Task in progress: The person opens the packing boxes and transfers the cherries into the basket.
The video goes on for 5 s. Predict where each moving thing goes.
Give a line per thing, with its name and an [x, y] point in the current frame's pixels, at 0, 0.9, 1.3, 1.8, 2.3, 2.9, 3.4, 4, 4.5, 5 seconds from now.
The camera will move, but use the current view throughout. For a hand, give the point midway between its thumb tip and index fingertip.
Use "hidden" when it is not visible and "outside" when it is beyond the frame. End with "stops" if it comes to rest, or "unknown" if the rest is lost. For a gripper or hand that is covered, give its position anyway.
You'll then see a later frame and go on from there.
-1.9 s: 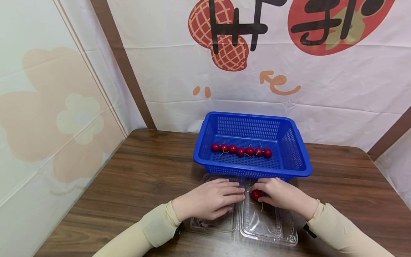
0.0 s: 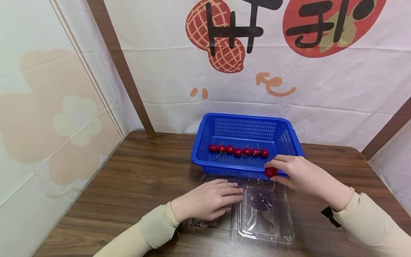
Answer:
red cherry with stem: [271, 172] [275, 156] [273, 147] [268, 142] [262, 139] [259, 137] [258, 137] [264, 139] [267, 143] [270, 146]
right hand: [259, 175] [262, 158] [261, 149] [257, 144] [251, 142] [248, 140] [248, 140] [254, 141] [257, 144] [261, 147]

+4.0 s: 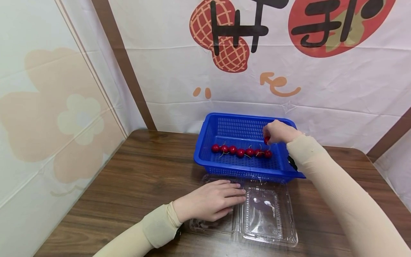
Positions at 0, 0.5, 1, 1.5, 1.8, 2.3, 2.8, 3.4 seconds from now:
red cherry with stem: [267, 139] [270, 143] [273, 147] [275, 151] [275, 153] [275, 153] stops
right hand: [257, 141] [261, 144] [265, 148] [267, 151] stops

